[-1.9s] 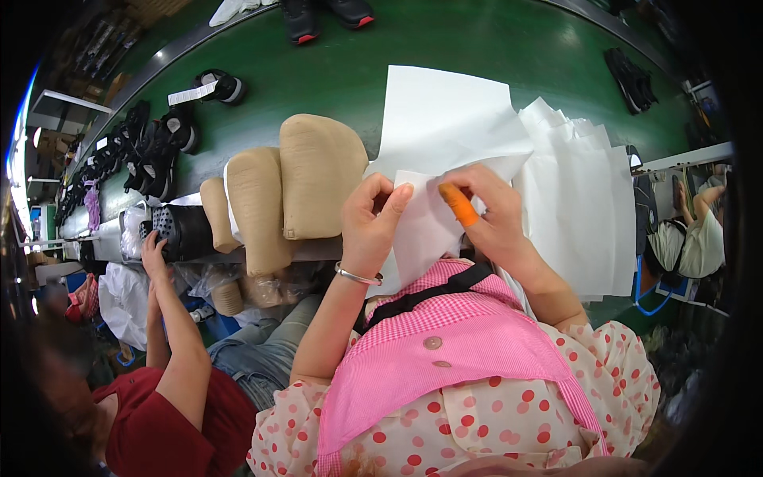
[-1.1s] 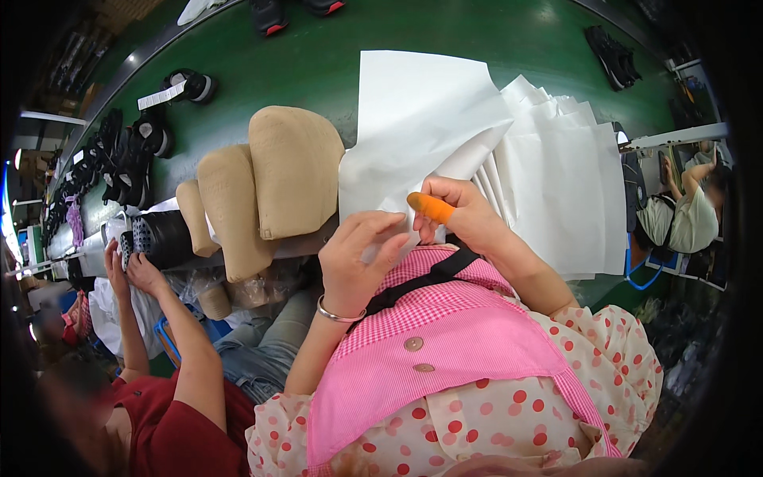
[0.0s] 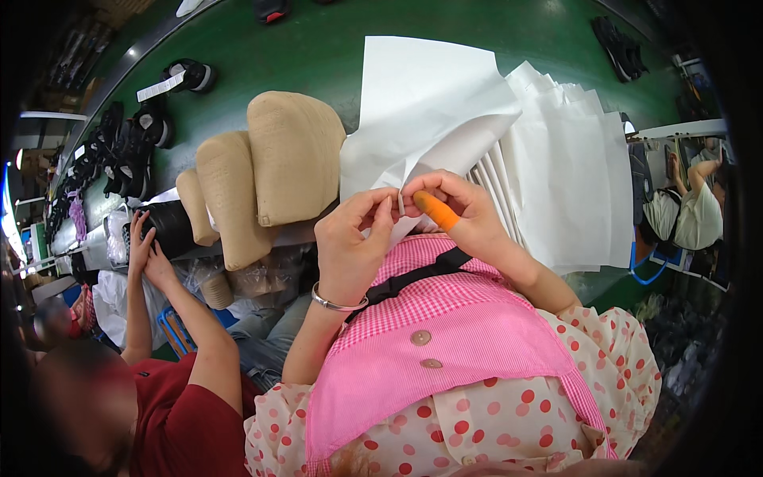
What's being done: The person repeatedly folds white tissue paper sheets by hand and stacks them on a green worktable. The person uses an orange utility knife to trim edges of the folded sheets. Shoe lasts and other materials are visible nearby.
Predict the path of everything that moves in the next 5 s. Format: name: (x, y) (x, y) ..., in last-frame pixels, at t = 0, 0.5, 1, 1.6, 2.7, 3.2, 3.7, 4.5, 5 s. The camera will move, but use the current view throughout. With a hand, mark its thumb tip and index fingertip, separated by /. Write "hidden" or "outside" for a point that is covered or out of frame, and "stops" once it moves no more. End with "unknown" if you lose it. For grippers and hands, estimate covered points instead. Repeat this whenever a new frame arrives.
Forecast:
creased white tissue paper sheet: (414, 155) (416, 154) (415, 153) (415, 152) (413, 152) (406, 153) (387, 164) (413, 150) (389, 176)
left hand: (388, 205)/(392, 196) (407, 207)/(407, 195) (408, 205)/(405, 192) (411, 203)/(410, 199) (411, 201)/(413, 194) (416, 210)/(417, 202) (385, 224)/(380, 204) (343, 255)/(336, 252) (342, 237)/(340, 226)
right hand: (419, 202)/(409, 194) (427, 197)/(418, 187) (427, 193)/(419, 182) (427, 205)/(423, 192) (428, 198)/(420, 185) (433, 207)/(431, 196) (449, 176)/(442, 161) (361, 245)/(342, 233) (410, 227)/(400, 211)

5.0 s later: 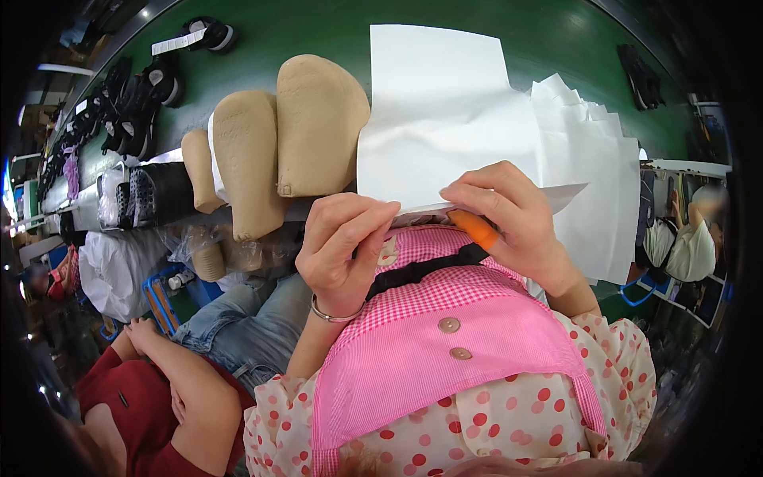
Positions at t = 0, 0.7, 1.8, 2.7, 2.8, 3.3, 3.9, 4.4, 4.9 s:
creased white tissue paper sheet: (447, 161) (475, 165) (456, 168) (462, 173) (463, 173) (463, 171) (461, 170) (462, 166) (451, 175)
left hand: (385, 218)/(390, 205) (402, 209)/(416, 188) (400, 221)/(405, 225) (392, 216)/(392, 240) (397, 218)/(396, 243) (410, 234)/(410, 233) (392, 214)/(407, 230) (398, 218)/(407, 228) (377, 217)/(384, 227)
right hand: (457, 216)/(454, 199) (496, 239)/(497, 230) (422, 243)/(445, 236) (418, 230)/(411, 220) stops

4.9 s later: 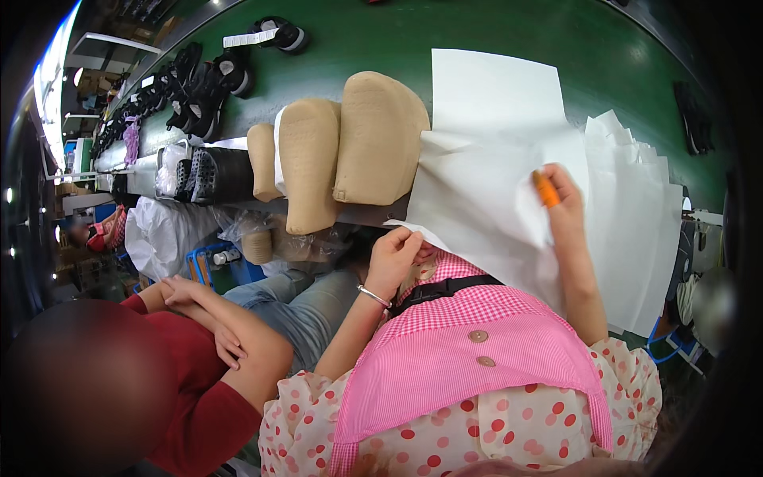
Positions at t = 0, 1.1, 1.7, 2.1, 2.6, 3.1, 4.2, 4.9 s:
creased white tissue paper sheet: (495, 203) (522, 190) (497, 180) (498, 179) (540, 226) (495, 285) (490, 170) (497, 157)
left hand: (420, 232)/(426, 242) (413, 236)/(409, 238) (413, 238)/(411, 242) (418, 244)/(405, 251) (465, 214)/(487, 179) (421, 233)/(427, 227) (426, 197)/(427, 217) (422, 198)/(418, 195)
right hand: (538, 182)/(537, 177) (654, 229)/(644, 221) (600, 243)/(600, 235) (580, 267)/(586, 255) (559, 376)/(556, 370) (670, 277)/(651, 253) (590, 251)/(588, 239) (583, 248)/(577, 254)

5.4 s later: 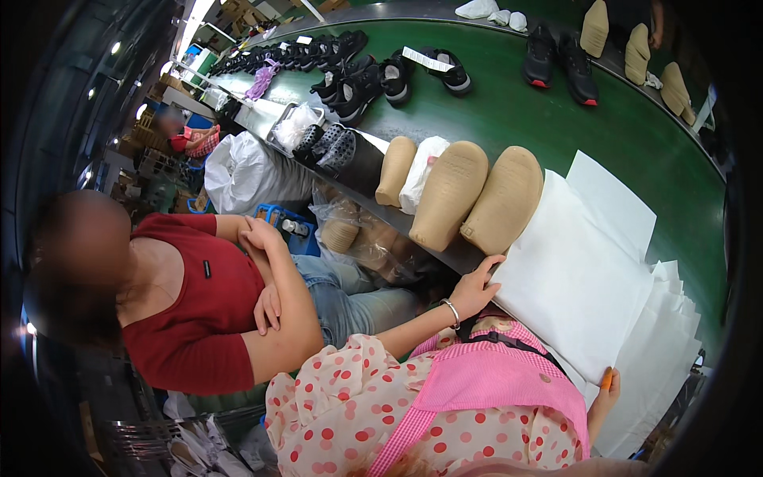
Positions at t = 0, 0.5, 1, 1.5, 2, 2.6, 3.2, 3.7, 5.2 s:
creased white tissue paper sheet: (572, 277) (575, 275) (576, 289) (652, 317) hidden (638, 343) (640, 269) (625, 236) (540, 312)
smooth white tissue paper sheet: (614, 203) (614, 203) (614, 203) (637, 235) (689, 249) (638, 185) (615, 164) (601, 150) hidden
left hand: (497, 287)/(501, 258) (497, 294)/(508, 267) (484, 297)/(503, 286) (609, 238)/(620, 238) unknown
right hand: (610, 371)/(606, 371) (603, 373)/(617, 357) (580, 391)/(592, 376) unknown

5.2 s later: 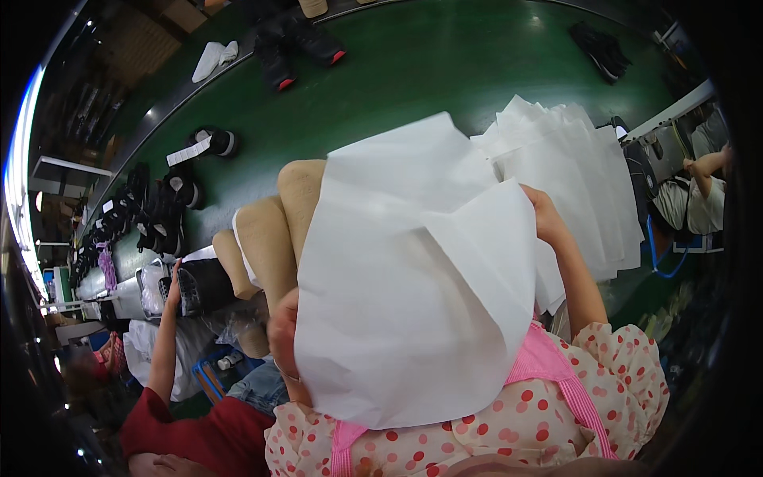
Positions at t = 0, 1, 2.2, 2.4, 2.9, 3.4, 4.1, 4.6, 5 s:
creased white tissue paper sheet: (411, 280) (449, 173) (433, 213) (430, 215) (437, 217) (441, 223) (456, 225) (438, 220) (448, 225)
left hand: (294, 309)/(317, 286) (376, 261)/(381, 270) (384, 283)/(384, 283) (380, 284)/(380, 284) (372, 285)/(372, 286) (371, 293)/(372, 288) (365, 293)/(365, 288) (371, 285)/(370, 289) (368, 255)/(374, 262)
right hand: (505, 211)/(498, 195) (537, 240)/(530, 225) (527, 201)/(525, 189) (529, 200)/(527, 188) (535, 207)/(538, 194) (529, 215)/(532, 202) (551, 221)/(548, 225) (525, 230)/(518, 230) (521, 210)/(515, 211)

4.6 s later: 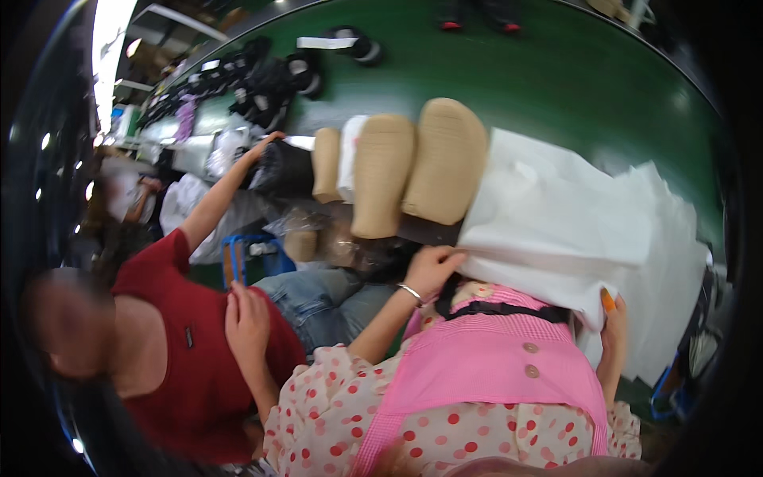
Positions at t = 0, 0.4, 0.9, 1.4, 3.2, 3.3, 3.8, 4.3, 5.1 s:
creased white tissue paper sheet: (548, 233) (553, 242) (560, 252) (556, 246) (556, 216) (552, 224) (559, 218) (555, 208) (543, 217)
left hand: (461, 255)/(456, 258) (474, 225)/(472, 234) (457, 242)/(459, 230) (465, 241)/(468, 235) (484, 208)/(477, 178) (488, 224)/(482, 186) (487, 231)/(479, 196) (493, 246)/(497, 211) (472, 254)/(493, 241)
right hand: (605, 290)/(599, 285) (613, 270)/(607, 267) (626, 284)/(633, 270) (646, 221)/(634, 219) (632, 215)/(636, 204) (625, 213)/(631, 202) (642, 203)/(652, 192) (629, 184)/(639, 174) (558, 210)/(562, 189)

